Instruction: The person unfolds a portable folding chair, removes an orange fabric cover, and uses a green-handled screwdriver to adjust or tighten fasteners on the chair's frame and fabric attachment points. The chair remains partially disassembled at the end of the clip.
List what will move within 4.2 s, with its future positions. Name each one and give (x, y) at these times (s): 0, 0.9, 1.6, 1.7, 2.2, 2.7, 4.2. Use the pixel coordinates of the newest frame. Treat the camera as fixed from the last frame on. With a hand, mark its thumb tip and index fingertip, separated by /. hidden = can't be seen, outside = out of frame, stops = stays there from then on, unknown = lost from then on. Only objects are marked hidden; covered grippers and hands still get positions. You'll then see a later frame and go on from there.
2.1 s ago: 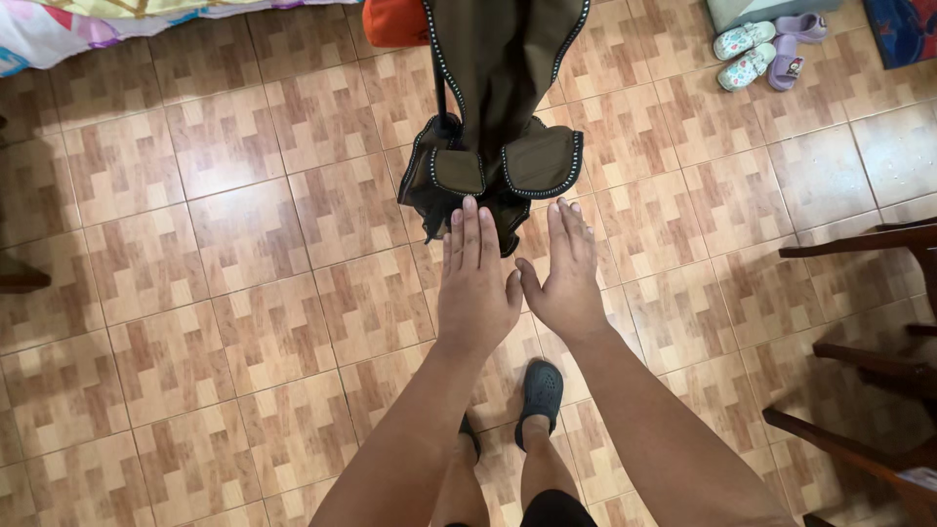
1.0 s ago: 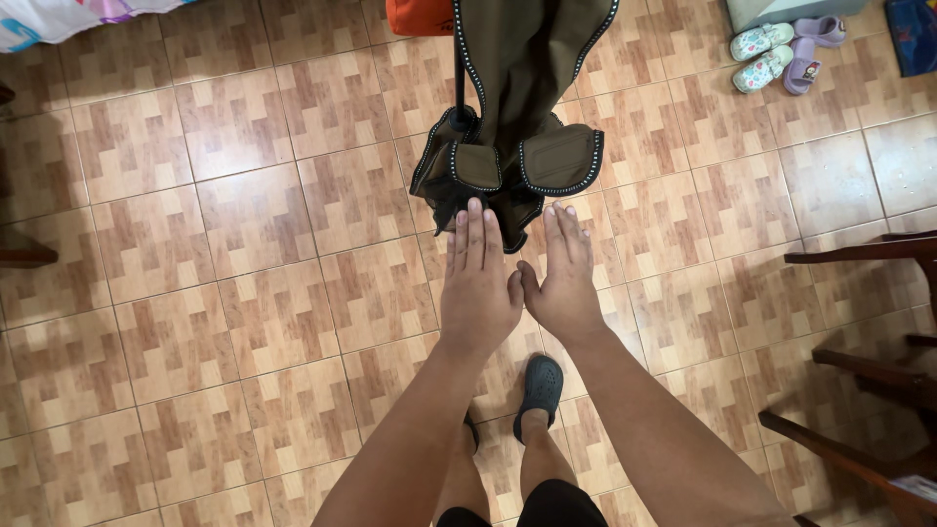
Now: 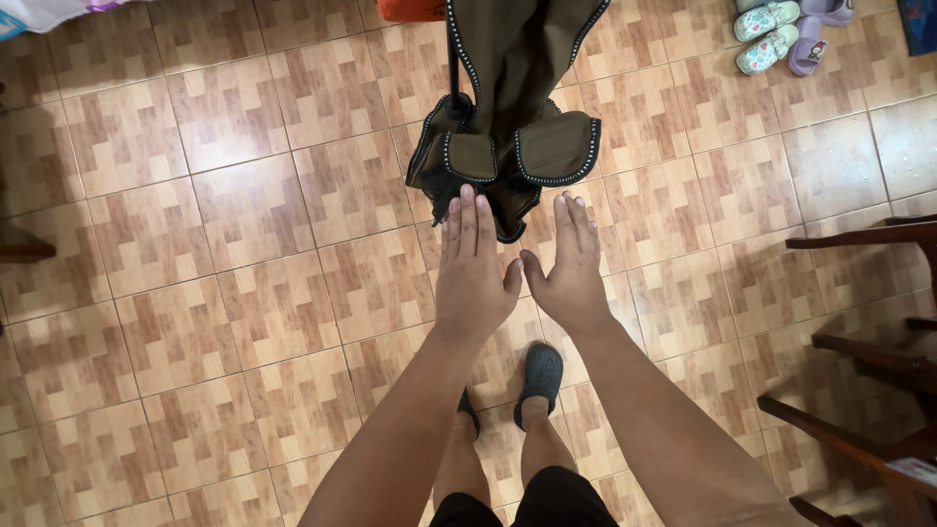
olive folding camping chair: (501, 95) (510, 103) (495, 107) (487, 112) (466, 136) (479, 129) (466, 113)
left hand: (518, 258)/(477, 196) (483, 148)/(487, 157) (433, 171)/(436, 179) (406, 183)/(420, 203) (350, 218)/(369, 223) (330, 240)/(353, 252) (319, 248)/(342, 248)
right hand: (527, 256)/(563, 199) (561, 146)/(570, 133) (584, 163)/(589, 149) (592, 168)/(594, 158) (628, 193)/(630, 184) (669, 220)/(651, 222) (667, 228)/(630, 225)

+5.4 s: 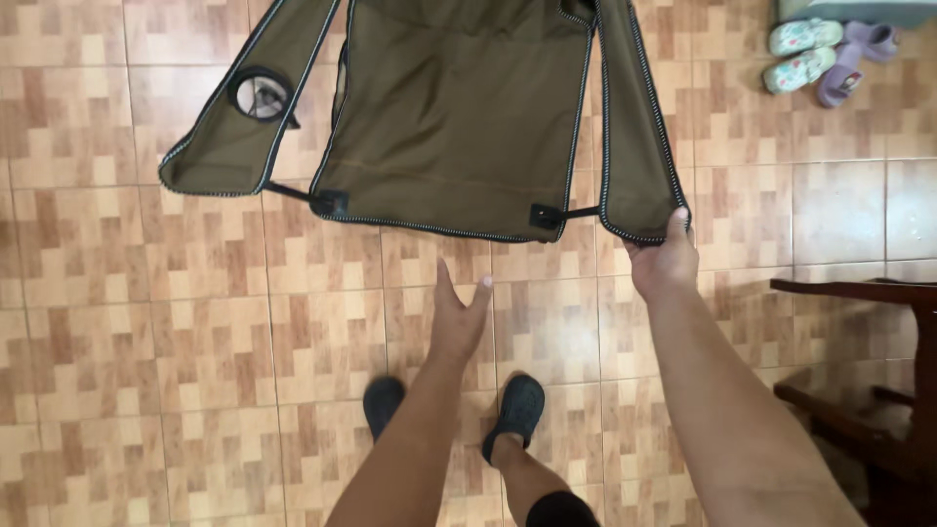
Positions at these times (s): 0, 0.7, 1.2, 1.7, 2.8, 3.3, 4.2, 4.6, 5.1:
olive folding camping chair: (461, 73) (402, 108) (386, 114) (402, 120) (454, 114) (354, 158) (319, 175) (473, 157) (407, 171)
left hand: (489, 278)/(438, 258) (372, 293)/(378, 289) (313, 321)/(312, 311) (240, 234)/(262, 219) (521, 222)/(506, 188) (366, 203)/(379, 189) (347, 236)/(373, 241) (497, 295)/(497, 279) (284, 244)/(279, 236)
right hand: (683, 211)/(666, 201) (541, 319)/(537, 301) (660, 68)/(664, 60) (698, 87)/(694, 79) (562, 184)/(559, 179) (500, 257)/(510, 230) (425, 242)/(402, 203) (622, 216)/(629, 186) (651, 242)/(653, 209)

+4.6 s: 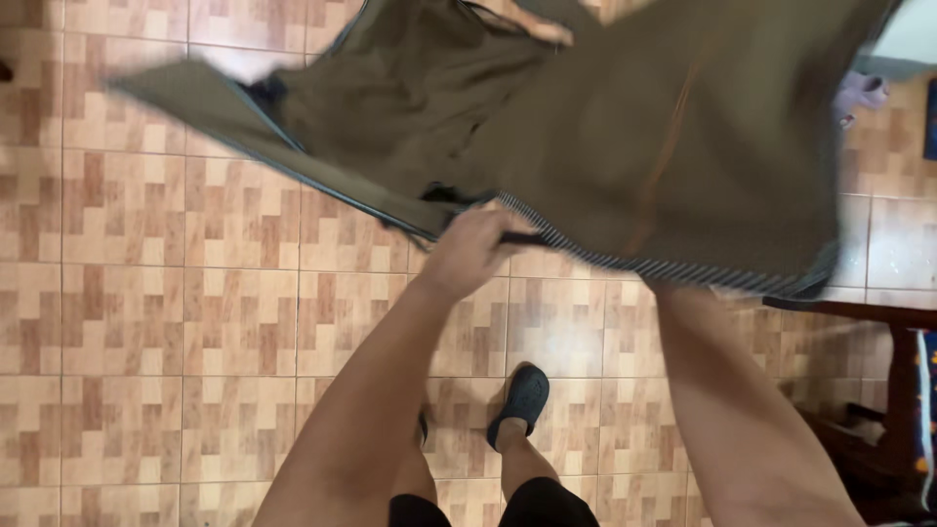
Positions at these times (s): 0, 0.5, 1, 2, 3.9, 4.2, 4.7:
olive folding camping chair: (505, 124) (443, 131) (442, 125) (487, 163) (490, 122) (494, 131) (589, 104)
orange fabric cover: (309, 32) (309, 32) (309, 32) (480, 392) (552, 103) stops
left hand: (520, 246)/(520, 232) (329, 180)/(324, 173) (309, 187)/(307, 178) (396, 297)/(418, 292) (362, 58)/(354, 65) (371, 58)/(338, 32) (415, 156)/(389, 135)
right hand: (640, 186)/(648, 161) (665, 215)/(669, 187) (731, 115)/(723, 105) (554, 358)/(555, 313) unknown

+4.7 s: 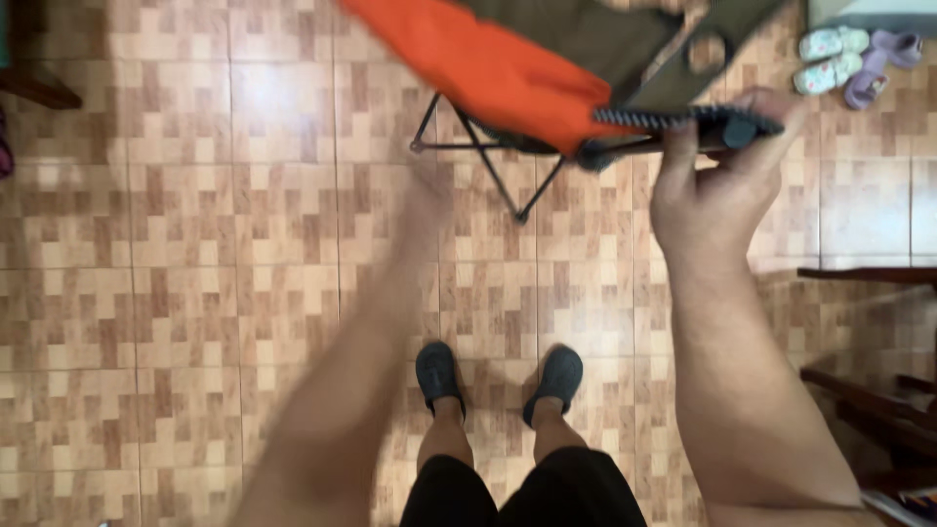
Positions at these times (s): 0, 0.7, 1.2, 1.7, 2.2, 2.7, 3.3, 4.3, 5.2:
olive folding camping chair: (586, 66) (513, 72) (464, 89) (438, 101) (447, 130) (501, 110) (485, 98) (490, 84) (510, 68)
left hand: (411, 122)/(389, 107) (489, 45)/(482, 44) (292, 21)/(335, 39) (228, 48)/(275, 62) (256, 108)/(300, 118) (333, 73)/(348, 81) (375, 279)/(388, 282) (301, 191)/(297, 194) (521, 55)/(468, 43)
right hand: (680, 109)/(736, 101) (590, 126)/(603, 101) (621, 176)/(616, 166) (546, 197)/(561, 176) (811, 131)/(747, 75) (586, 314)/(603, 265) (593, 242)/(588, 226) (688, 195)/(693, 184) (536, 49)/(569, 31)

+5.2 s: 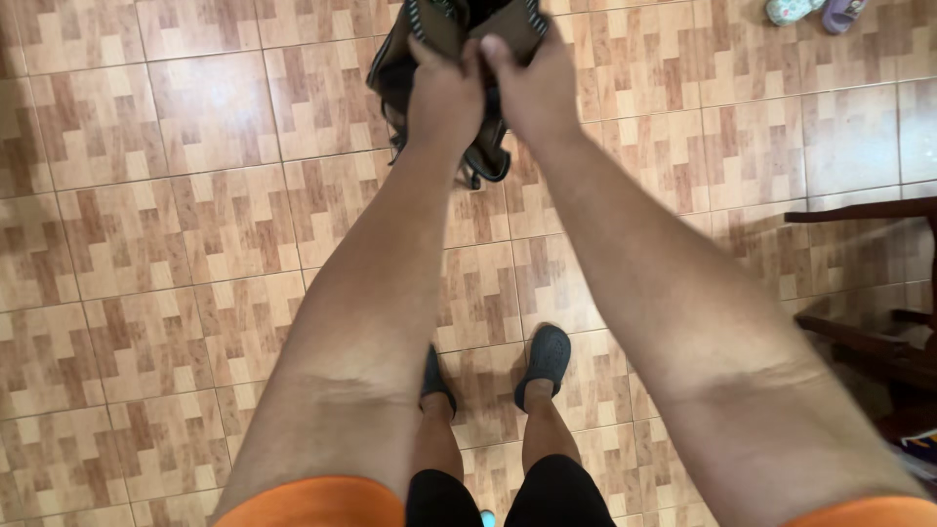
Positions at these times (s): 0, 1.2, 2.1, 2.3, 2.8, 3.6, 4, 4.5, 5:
olive folding camping chair: (466, 51) (467, 226) (424, 108) (417, 98) (406, 111) (423, 115) (441, 113) (416, 134) (399, 145)
left hand: (471, 45)/(411, 34) (323, 146)/(340, 149) (420, 148)/(387, 132) (457, 147)/(438, 129) (444, 188)/(434, 173) (269, 263)/(299, 249) (247, 267)/(297, 265) (467, 313)/(456, 340) (359, 342)/(345, 326)
right hand: (486, 39)/(522, 13) (533, 361)/(567, 330) (557, 222)/(566, 213) (558, 213)/(543, 184) (477, 169)/(477, 165) (643, 217)/(639, 211) (672, 231)/(665, 223) (542, 368)/(546, 363) outside

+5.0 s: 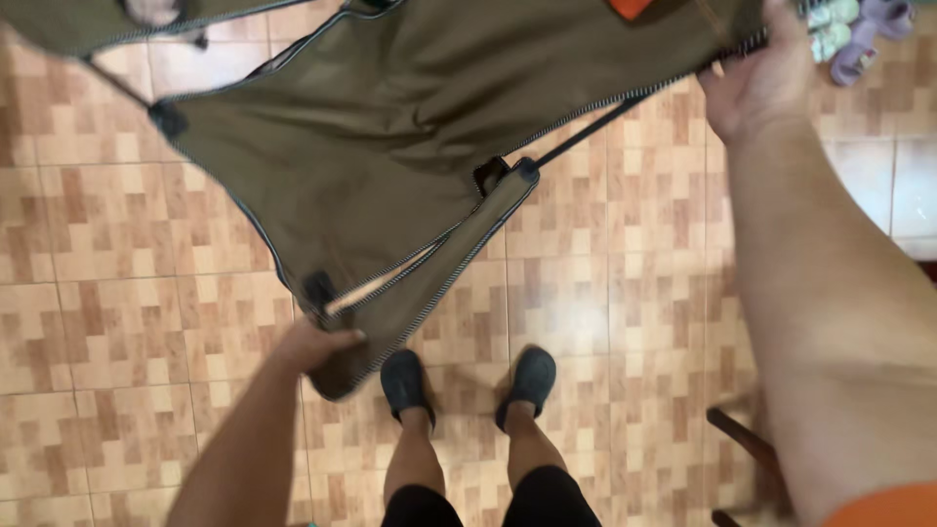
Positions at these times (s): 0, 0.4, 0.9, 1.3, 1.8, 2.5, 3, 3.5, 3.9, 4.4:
olive folding camping chair: (410, 139) (418, 88) (405, 148) (410, 193) (379, 317) (490, 488) (492, 509) stops
orange fabric cover: (631, 7) (631, 7) (534, 168) (519, 163) (516, 173) (559, 181) (548, 153) (523, 145) (523, 150) (506, 145)
left hand: (358, 337)/(343, 321) (379, 253)/(374, 260) (518, 261)/(510, 255) (499, 270)/(487, 259) (459, 341)/(470, 331) (490, 387)/(480, 369) (502, 342)/(493, 321) (483, 302)/(472, 298) (482, 304)/(469, 293) (488, 332)/(480, 319)
right hand: outside (536, 341)/(532, 328) (608, 177)/(617, 140) (565, 218)/(565, 192) (465, 323)/(497, 307) (491, 355)/(535, 355) (521, 346)/(529, 357) (515, 350)/(520, 354) (519, 346)/(522, 348) (561, 332)/(562, 326)

